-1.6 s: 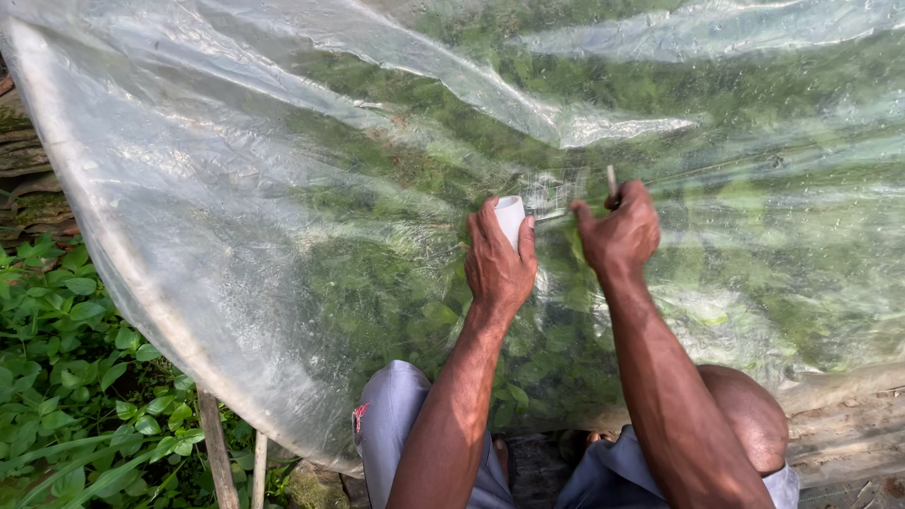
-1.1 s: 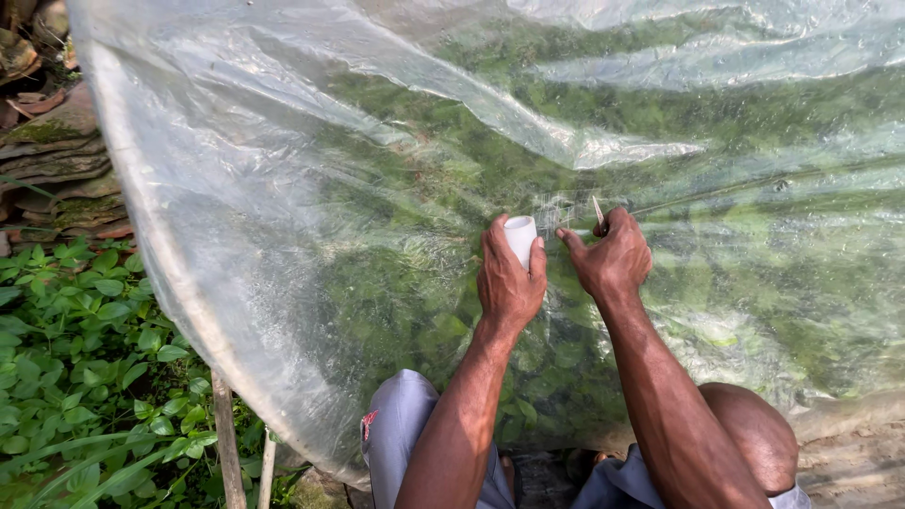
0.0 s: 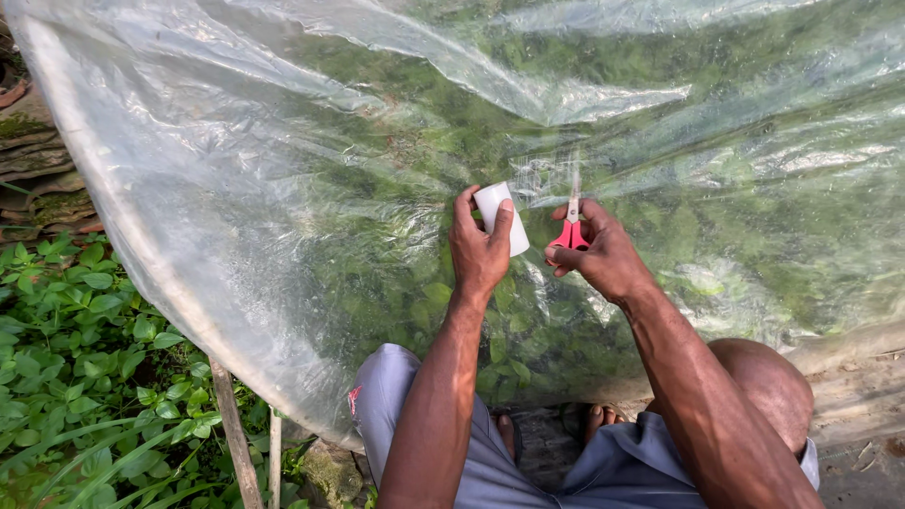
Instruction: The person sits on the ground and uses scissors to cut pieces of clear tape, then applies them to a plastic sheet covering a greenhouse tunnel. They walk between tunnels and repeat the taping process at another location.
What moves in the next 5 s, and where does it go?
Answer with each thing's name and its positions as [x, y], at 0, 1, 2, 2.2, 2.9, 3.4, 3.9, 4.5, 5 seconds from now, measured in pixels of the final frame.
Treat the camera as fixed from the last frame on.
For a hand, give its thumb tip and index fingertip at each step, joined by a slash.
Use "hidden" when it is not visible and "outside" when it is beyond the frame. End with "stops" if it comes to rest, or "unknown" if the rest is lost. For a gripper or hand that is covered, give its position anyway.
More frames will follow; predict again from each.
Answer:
white roll of clear tape: [502, 218] [496, 232] stops
red-handled scissors: [573, 221] [534, 265] [530, 251] [529, 249] [528, 245] [529, 247] [528, 246] [523, 229] [520, 225]
left hand: [508, 203]/[479, 186] [504, 220]/[477, 197] [498, 223]/[476, 192] stops
right hand: [547, 246]/[553, 217] [536, 297]/[528, 274] [533, 277]/[530, 258] [535, 277]/[530, 258] [534, 271]/[529, 253] [530, 274]/[528, 257] [534, 271]/[530, 254] [525, 257]/[523, 235] [520, 252]/[520, 230]

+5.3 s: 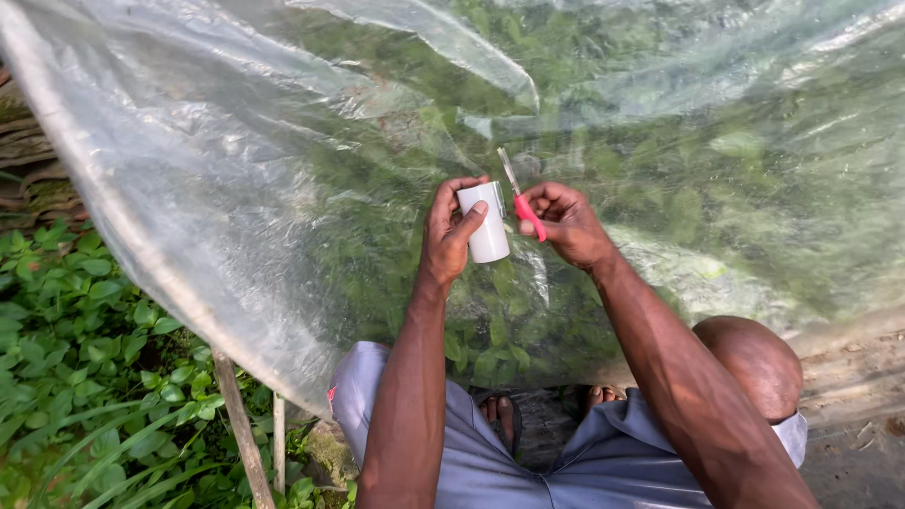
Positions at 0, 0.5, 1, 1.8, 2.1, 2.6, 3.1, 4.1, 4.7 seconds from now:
white roll of clear tape: [484, 222] [480, 219] [479, 209] [483, 214] [481, 214] [483, 213] [494, 214] [503, 218] [507, 233]
red-handled scissors: [519, 197] [570, 168] [553, 195] [557, 154] [549, 150] [589, 166] [571, 155] [580, 179] hidden
left hand: [483, 204]/[475, 180] [473, 202]/[475, 176] [473, 194]/[474, 168] [477, 195]/[479, 171] [478, 195]/[479, 174] [478, 194]/[479, 174] [488, 195]/[491, 172] [498, 193]/[506, 167] [531, 197]/[543, 185]
right hand: [520, 229]/[519, 205] [557, 198]/[567, 172] [537, 207]/[558, 186] [525, 151]/[555, 168] [518, 145]/[545, 162] [554, 169]/[589, 182] [543, 162]/[574, 162] [573, 192]/[584, 197] [609, 318]/[622, 304]

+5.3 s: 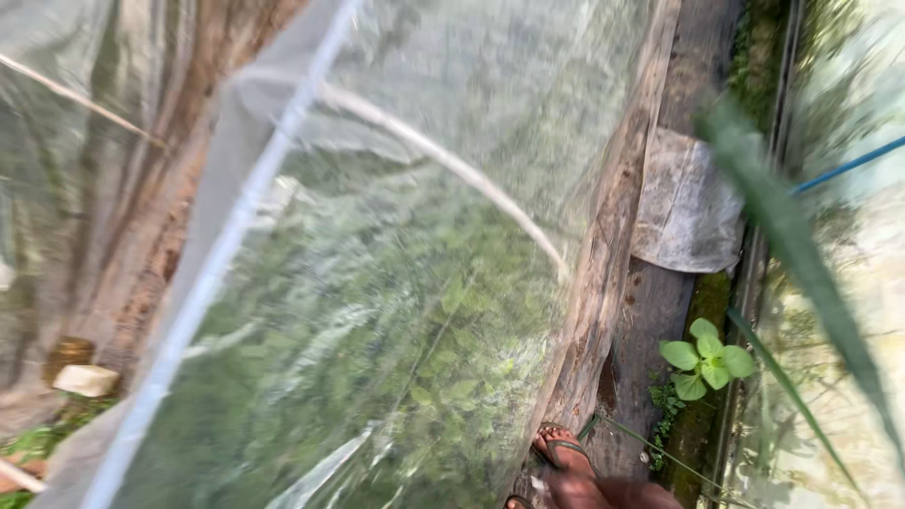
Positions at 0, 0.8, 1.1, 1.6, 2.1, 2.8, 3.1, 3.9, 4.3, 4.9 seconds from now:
white roll of clear tape: [443, 475] [502, 504] [687, 233] outside outside outside outside outside outside outside
red-handled scissors: hidden [531, 310] [682, 142] outside outside outside outside outside outside outside
left hand: [440, 449]/[433, 432] [474, 493]/[454, 465] [662, 209]/[628, 198] outside outside outside outside outside outside outside
right hand: [533, 457]/[532, 455] [514, 306]/[508, 331] [670, 138]/[654, 163] outside outside outside outside outside outside outside

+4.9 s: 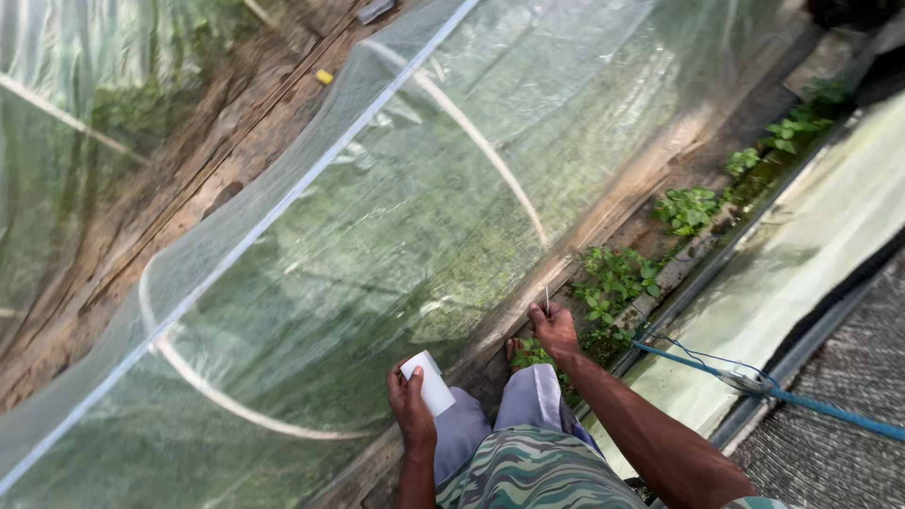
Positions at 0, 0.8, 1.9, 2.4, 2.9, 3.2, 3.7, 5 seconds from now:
white roll of clear tape: [428, 385] outside outside outside outside outside outside outside
red-handled scissors: [549, 307] [378, 401] outside outside outside outside outside outside
left hand: [417, 367]/[412, 357] outside outside outside outside outside outside outside
right hand: [532, 306]/[531, 317] [365, 411]/[375, 419] outside outside outside outside outside outside

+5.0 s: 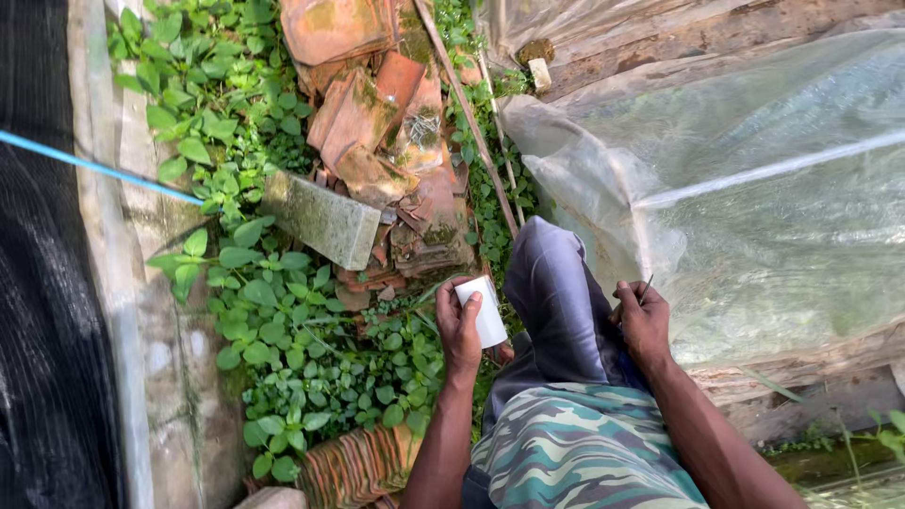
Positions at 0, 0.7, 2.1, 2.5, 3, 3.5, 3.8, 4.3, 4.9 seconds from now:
white roll of clear tape: [482, 312] [447, 208] outside outside outside outside outside outside outside
red-handled scissors: [639, 296] [588, 194] [683, 57] outside outside outside outside outside outside
left hand: [474, 295]/[466, 280] [439, 190]/[434, 183] outside outside outside outside outside outside outside
right hand: [621, 284]/[617, 297] [574, 186]/[570, 201] [685, 43]/[670, 52] outside outside outside outside outside outside

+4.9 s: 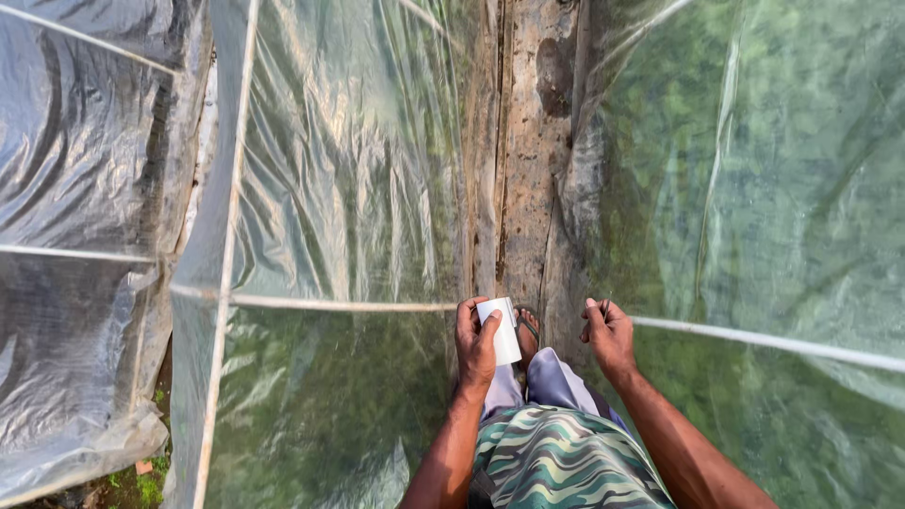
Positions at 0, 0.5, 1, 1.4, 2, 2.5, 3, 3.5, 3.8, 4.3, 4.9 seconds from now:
white roll of clear tape: [499, 331] [514, 109] outside outside outside outside outside outside outside outside outside
red-handled scissors: [602, 311] [622, 126] outside outside outside outside outside outside outside outside outside
left hand: [495, 314]/[487, 301] [512, 91]/[506, 87] outside outside outside outside outside outside outside outside outside
right hand: [589, 303]/[586, 318] [609, 119]/[603, 137] outside outside outside outside outside outside outside outside outside

